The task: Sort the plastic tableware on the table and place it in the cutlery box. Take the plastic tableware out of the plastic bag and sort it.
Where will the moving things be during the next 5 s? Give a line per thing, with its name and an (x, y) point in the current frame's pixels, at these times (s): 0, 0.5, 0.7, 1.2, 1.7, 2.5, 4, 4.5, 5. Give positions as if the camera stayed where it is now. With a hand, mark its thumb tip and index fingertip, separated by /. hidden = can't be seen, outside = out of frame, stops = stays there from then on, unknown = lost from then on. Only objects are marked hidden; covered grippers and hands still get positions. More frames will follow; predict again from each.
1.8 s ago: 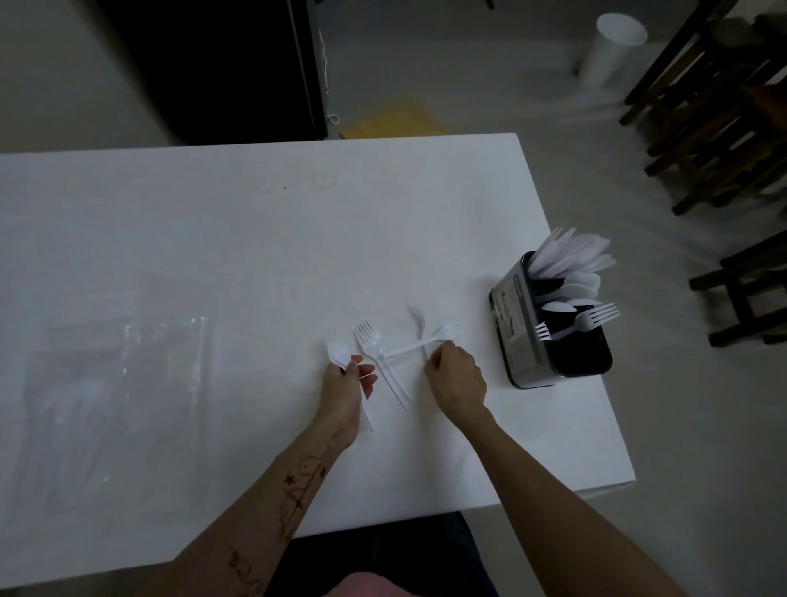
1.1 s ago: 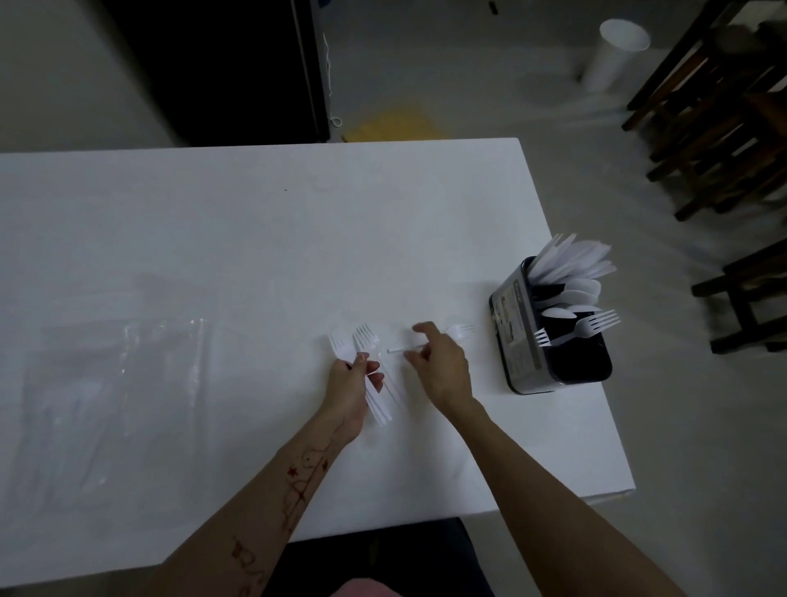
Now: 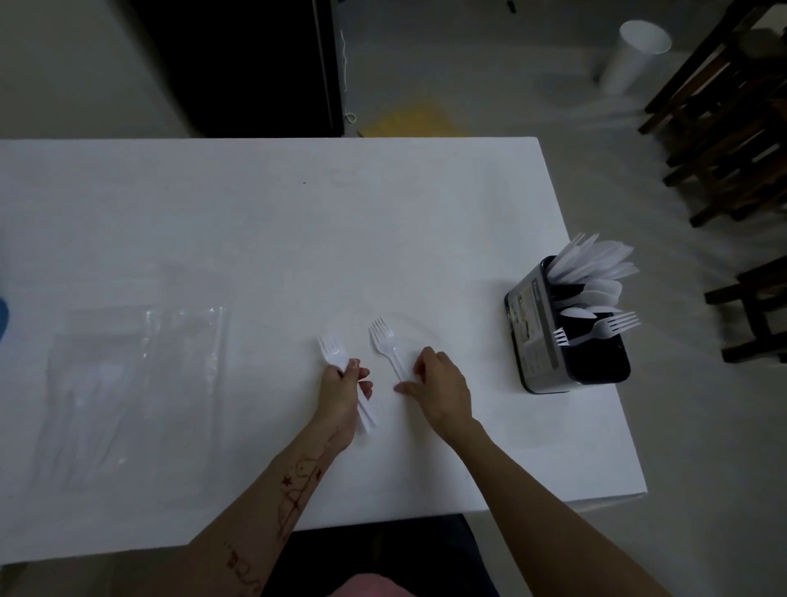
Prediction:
bunch of white plastic forks: (346, 374) (359, 374) (354, 373) (362, 375) (434, 307) (576, 311) (607, 332) stops
white plastic fork: (397, 353) (396, 353) (396, 352) (383, 383) hidden hidden hidden hidden hidden
clear plastic bag: (130, 404) (130, 404) (130, 404) (130, 404) (130, 404) (130, 404) (130, 404) (110, 415) (196, 398)
pile of white plastic cutlery: (89, 418) (89, 418) (89, 418) (89, 418) (89, 418) (89, 418) (89, 418) (89, 418) (175, 394)
left hand: (354, 362)/(359, 363) (376, 354)/(376, 355) (361, 356)/(365, 356) (370, 351)/(376, 354) (438, 295)/(451, 290) (594, 315)/(584, 302) (274, 383)/(253, 357) (152, 439)/(131, 417) (290, 405)/(280, 379)
right hand: (397, 383)/(418, 372) (400, 374)/(410, 374) (380, 378)/(398, 376) (391, 390)/(392, 391) (506, 340)/(504, 326) (655, 323)/(622, 309) (339, 362)/(330, 333) (196, 402)/(207, 400) (299, 338)/(324, 343)

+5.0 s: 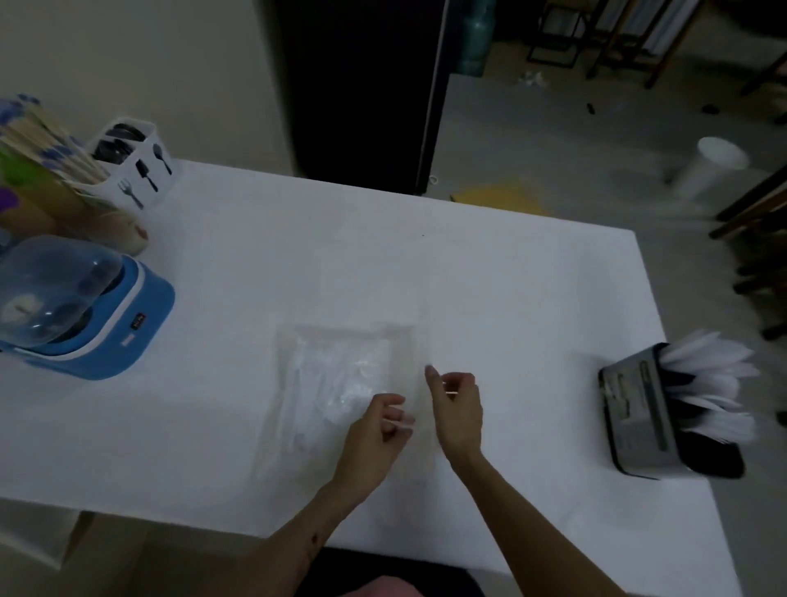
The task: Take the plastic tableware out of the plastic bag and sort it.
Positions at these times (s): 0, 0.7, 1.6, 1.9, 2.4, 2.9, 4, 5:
clear plastic bag: (344, 404) (394, 408) (415, 389) (400, 407) (373, 422) (372, 425) (371, 426) (355, 415)
pile of white plastic cutlery: (317, 396) (362, 397) (463, 410) (457, 408) (462, 392) (455, 401) (450, 408) (455, 423)
left hand: (411, 429)/(408, 403) (316, 383)/(309, 389) (420, 330)/(424, 340) (354, 352)/(351, 361) (504, 391)/(496, 397) (482, 396)/(489, 402) (513, 412)/(486, 422) (419, 411)/(422, 420)
right hand: (427, 370)/(441, 380) (496, 404)/(505, 402) (502, 404)/(504, 402) (497, 424)/(503, 422) (494, 426)/(505, 429) (502, 414)/(507, 427) (496, 449)/(502, 424) (494, 464)/(493, 424)

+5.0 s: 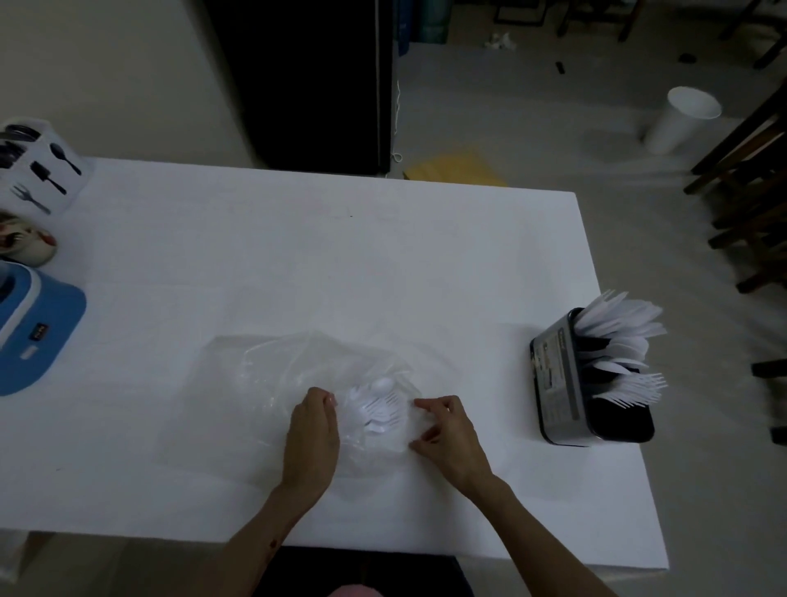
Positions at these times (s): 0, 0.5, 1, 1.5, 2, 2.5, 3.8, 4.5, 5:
clear plastic bag: (293, 406) (290, 401) (292, 401) (292, 402) (257, 393) (262, 393) (253, 394) (275, 395) (270, 384)
pile of white plastic cutlery: (366, 409) (360, 408) (362, 400) (373, 408) (428, 408) (435, 401) (446, 398) (426, 394) (448, 391)
left hand: (326, 400)/(331, 408) (330, 393)/(324, 392) (334, 395)/(318, 373) (337, 399)/(310, 370) (301, 391)/(273, 363) (309, 393)/(286, 373) (298, 392)/(293, 376) (250, 372)/(232, 356) (179, 334)/(173, 328)
right hand: (413, 446)/(413, 405) (384, 439)/(374, 384) (386, 429)/(375, 392) (407, 427)/(397, 406) (472, 423)/(458, 386) (435, 417)/(413, 388) (366, 417)/(357, 407) (441, 405)/(427, 373) (356, 420)/(359, 409)

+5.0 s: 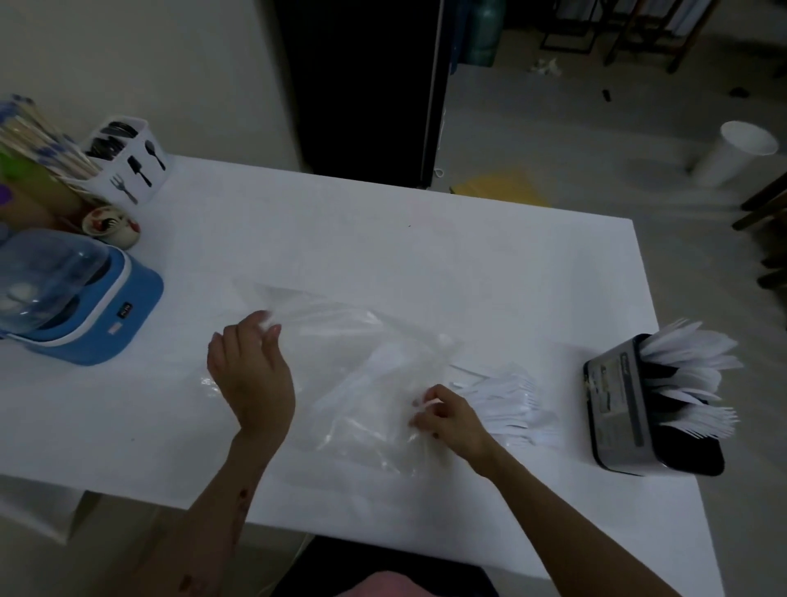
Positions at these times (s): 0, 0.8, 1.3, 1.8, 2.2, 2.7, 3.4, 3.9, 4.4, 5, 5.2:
clear plastic bag: (338, 379) (333, 385) (325, 382) (318, 383) (273, 376) (273, 378) (246, 358) stops
pile of white plastic cutlery: (507, 406) (507, 406) (498, 399) (491, 398) (492, 392) (498, 392) stops
bunch of white plastic knives: hidden hidden hidden hidden hidden hidden hidden hidden (416, 361) (388, 391) (382, 368)
left hand: (270, 323)/(262, 317) (385, 414)/(377, 375) (361, 416)/(347, 391) (353, 417)/(339, 391) (319, 406)/(309, 386) (325, 413)/(319, 389) (304, 374)/(305, 353) (421, 400)/(415, 395) (425, 384)/(420, 386) (382, 357)/(398, 383) (384, 377)/(398, 368)
right hand: (414, 423)/(417, 412) (424, 420)/(416, 396) (438, 423)/(427, 403) (454, 405)/(445, 398) (438, 410)/(432, 389) (385, 394)/(384, 390) (495, 373)/(488, 356) (479, 410)/(477, 405) (446, 416)/(440, 416) (429, 398)/(444, 399) (427, 397)/(447, 403)

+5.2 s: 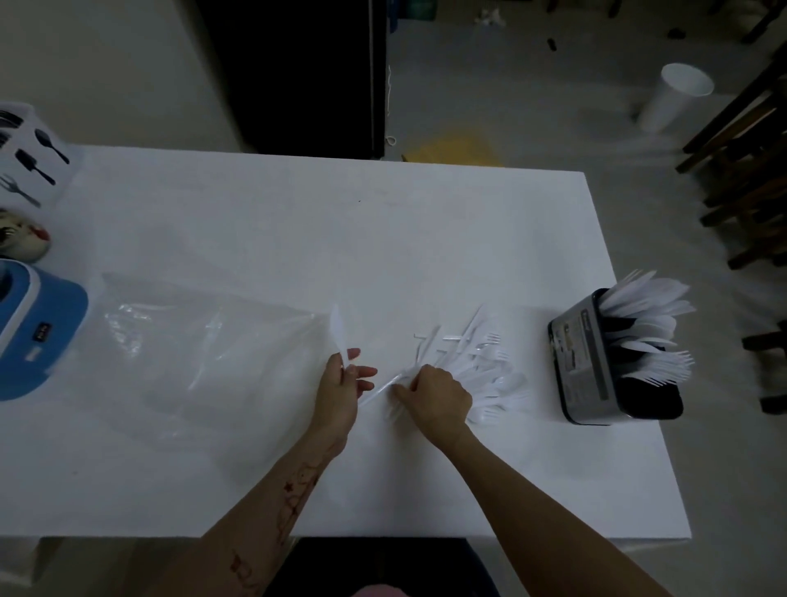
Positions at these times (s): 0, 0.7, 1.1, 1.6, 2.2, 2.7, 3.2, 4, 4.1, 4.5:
bunch of white plastic knives: (344, 357) (361, 380) (361, 386) (357, 392) (354, 395) (359, 391) (345, 400) (358, 397) stops
white plastic knife: hidden (400, 351) (375, 360) hidden hidden hidden hidden hidden hidden hidden
white plastic knife: hidden (416, 351) (416, 351) (415, 371) (393, 379) (377, 391) hidden hidden hidden hidden
left hand: (347, 366)/(361, 355) (359, 367)/(368, 361) (358, 363)/(374, 363) (359, 369)/(368, 371) (355, 375)/(367, 375) (370, 369)/(375, 369) (344, 373)/(353, 374) (362, 383)/(365, 377) (364, 384)/(366, 378) (377, 376)/(370, 372)
right hand: (396, 380)/(417, 382) (405, 379)/(410, 375) (401, 387)/(402, 388) (409, 405)/(429, 405) (418, 398)/(429, 399) (388, 407)/(405, 411) (401, 391)/(414, 394) (413, 408)/(439, 434) (418, 411)/(434, 435) (399, 405)/(406, 408)

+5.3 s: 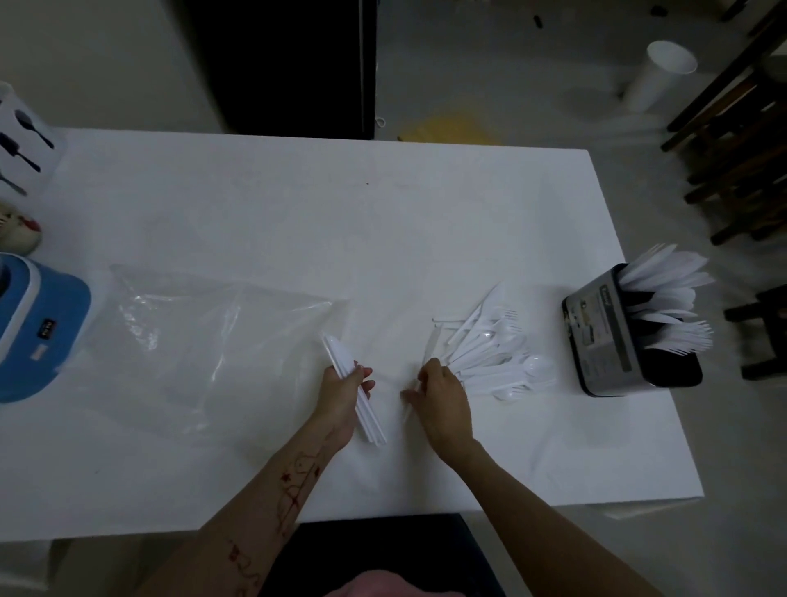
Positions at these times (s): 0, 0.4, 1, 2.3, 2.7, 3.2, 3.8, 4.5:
bunch of white plastic knives: (354, 388) (380, 376) (409, 367) (406, 351) (388, 365) (392, 365) (395, 368) (405, 367)
left hand: (363, 368)/(361, 366) (398, 360)/(395, 358) (421, 350)/(417, 347) (421, 334)/(413, 330) (401, 348)/(395, 342) (407, 349)/(398, 341) (411, 350)/(402, 342) (419, 350)/(408, 341)
right hand: (407, 389)/(421, 381) (399, 390)/(403, 382) (468, 350)/(475, 361) (447, 357)/(457, 360) (435, 351)/(458, 322) (455, 385)/(447, 344) (465, 366)/(477, 367) (476, 363)/(480, 369)

